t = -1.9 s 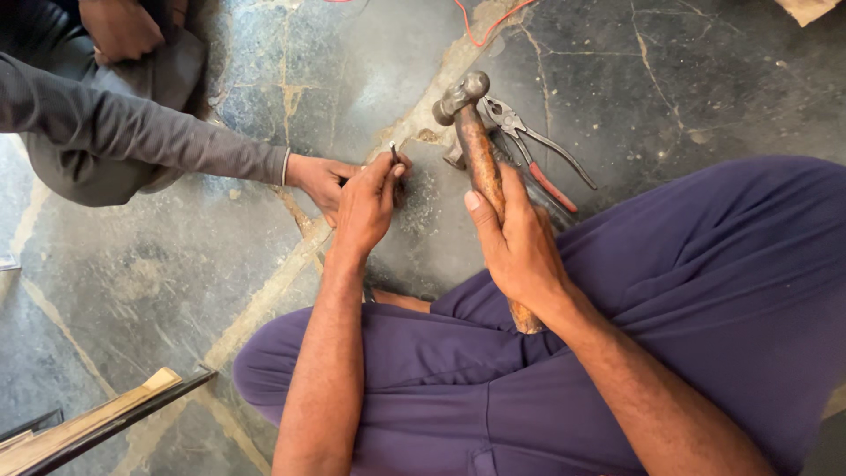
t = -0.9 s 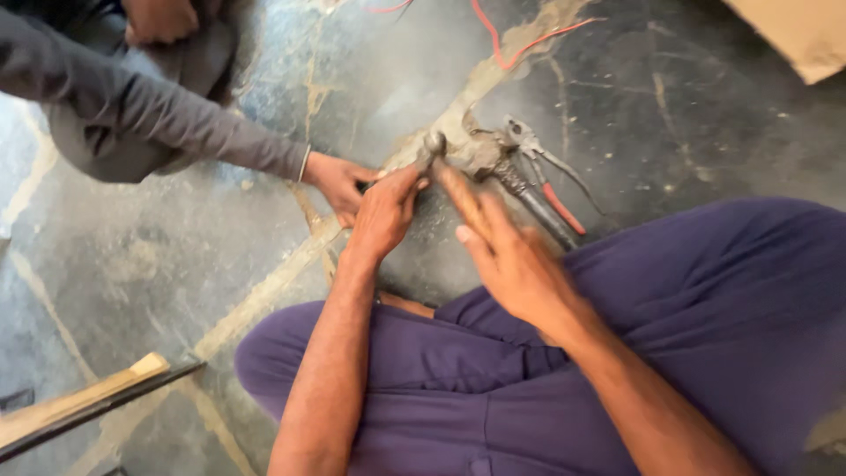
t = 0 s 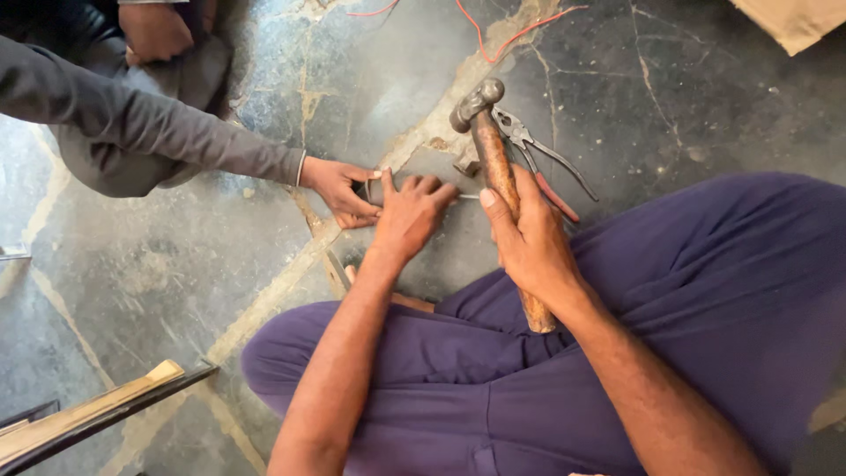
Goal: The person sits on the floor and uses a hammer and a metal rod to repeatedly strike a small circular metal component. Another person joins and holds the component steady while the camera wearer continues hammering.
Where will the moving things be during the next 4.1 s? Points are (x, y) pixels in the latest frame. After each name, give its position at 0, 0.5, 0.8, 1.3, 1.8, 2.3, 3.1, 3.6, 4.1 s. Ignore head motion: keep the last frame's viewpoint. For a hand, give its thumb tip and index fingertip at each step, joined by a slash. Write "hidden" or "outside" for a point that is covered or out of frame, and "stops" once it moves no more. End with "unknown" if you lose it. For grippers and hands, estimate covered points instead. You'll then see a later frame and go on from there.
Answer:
ball-peen hammer with wooden handle: (502, 189) (516, 185) (513, 183) (483, 220) (484, 227) (496, 224) (515, 204) (508, 206) (485, 220)
thin metal rod: (457, 197) (413, 171) (430, 173) (433, 178) (428, 181) (430, 175) (407, 169) (419, 170) (427, 177)
left hand: (441, 200)/(449, 193) (419, 184)/(424, 169) (429, 185)/(430, 179) (421, 193)/(429, 179) (421, 192)/(424, 183) (421, 184)/(426, 175) (409, 177)/(413, 173) (421, 180)/(421, 176) (419, 188)/(424, 178)
right hand: (486, 194)/(491, 177) (498, 185)/(502, 173) (495, 189)/(500, 181) (468, 225)/(481, 200) (471, 235)/(492, 199) (481, 234)/(494, 195) (497, 208)/(503, 192) (492, 212)/(501, 188) (472, 231)/(484, 200)

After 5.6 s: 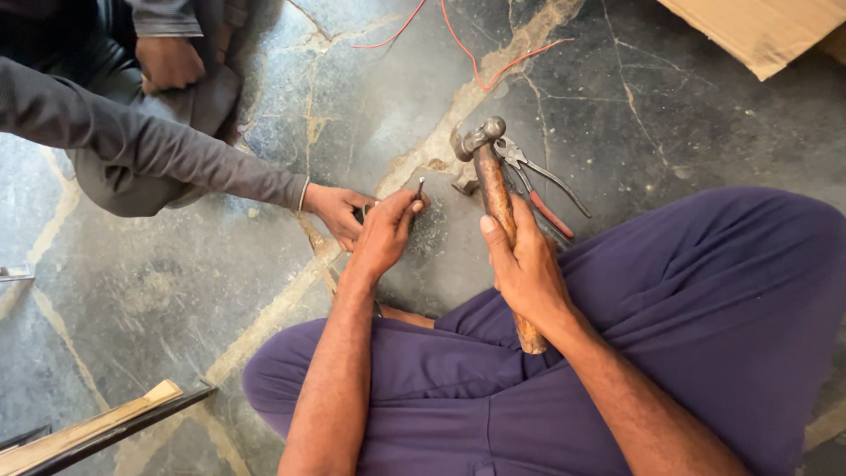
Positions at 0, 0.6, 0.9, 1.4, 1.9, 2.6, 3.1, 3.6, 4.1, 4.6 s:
ball-peen hammer with wooden handle: (501, 218) (474, 245) (472, 246) (591, 201) (507, 213) (521, 180) (534, 174) stops
thin metal rod: (418, 194) (422, 198) (424, 200) (428, 203) (416, 192) (404, 207) (466, 218) (487, 196) (474, 209) (444, 190)
small round metal component: (371, 207) (371, 207) (371, 207) (371, 207) (371, 207) (371, 207) (371, 207) (397, 217) stops
left hand: (419, 202)/(421, 200) (414, 215)/(420, 207) (415, 212)/(420, 205) (413, 218)/(424, 204) (413, 206)/(413, 208) (407, 212)/(410, 205) (439, 219)/(419, 195) (406, 238)/(391, 204) (415, 241)/(395, 205) (410, 220)/(400, 176)
right hand: (486, 220)/(491, 202) (461, 253)/(472, 221) (461, 251)/(470, 225) (536, 237)/(540, 191) (495, 217)/(500, 206) (497, 205)/(523, 151) (460, 230)/(460, 202) (475, 208)/(478, 200) (469, 211)/(474, 208) (428, 190)/(432, 191)

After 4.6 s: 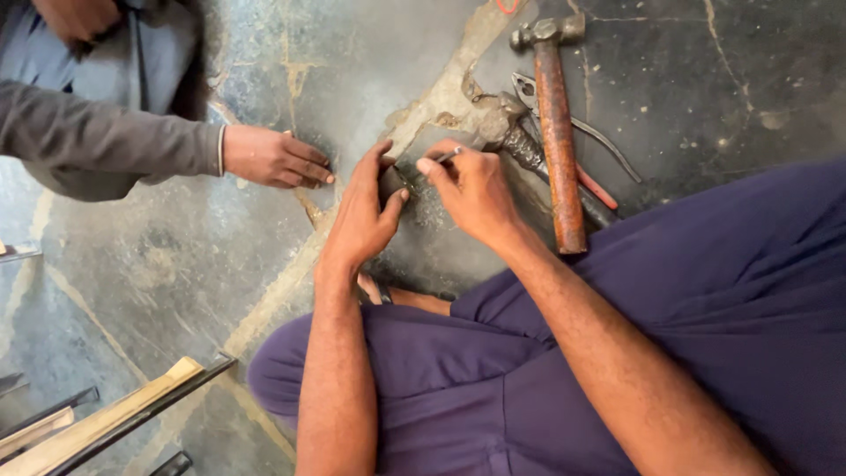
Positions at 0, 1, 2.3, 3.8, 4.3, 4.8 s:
ball-peen hammer with wooden handle: (556, 132) (556, 132) (555, 231) (466, 238) (463, 246) (481, 247)
thin metal rod: (442, 160) (429, 155) (408, 174) hidden hidden (405, 172)
small round metal component: (391, 185) (371, 183) (371, 183) (371, 183) (371, 183) hidden
left hand: (404, 194)/(388, 140) (417, 177)/(413, 160) (415, 184)/(408, 173) (418, 175)/(413, 166) (417, 177)/(412, 166) (405, 184)/(404, 175)
right hand: (422, 162)/(427, 161) (416, 161)/(426, 152) (523, 210)/(533, 139) (452, 240)/(458, 181) (445, 243)/(454, 181) (458, 231)/(470, 173)

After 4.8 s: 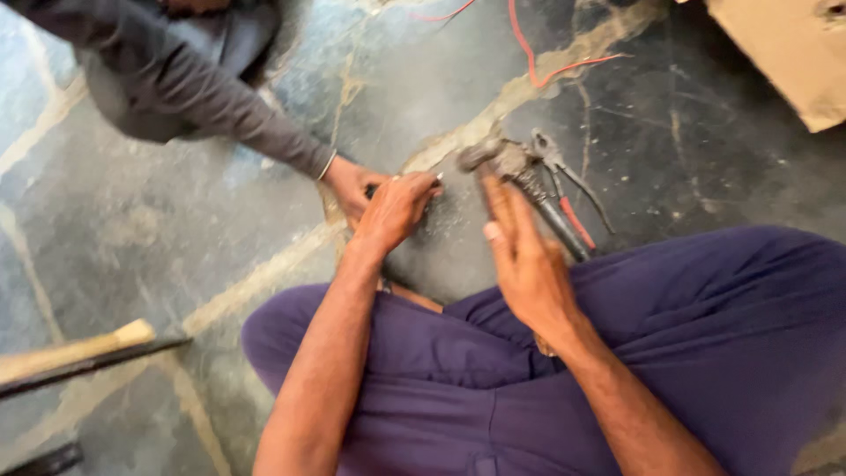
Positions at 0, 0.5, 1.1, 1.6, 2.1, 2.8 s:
ball-peen hammer with wooden handle: (508, 234) (510, 218) (490, 224) (489, 228) (493, 237) (506, 217)

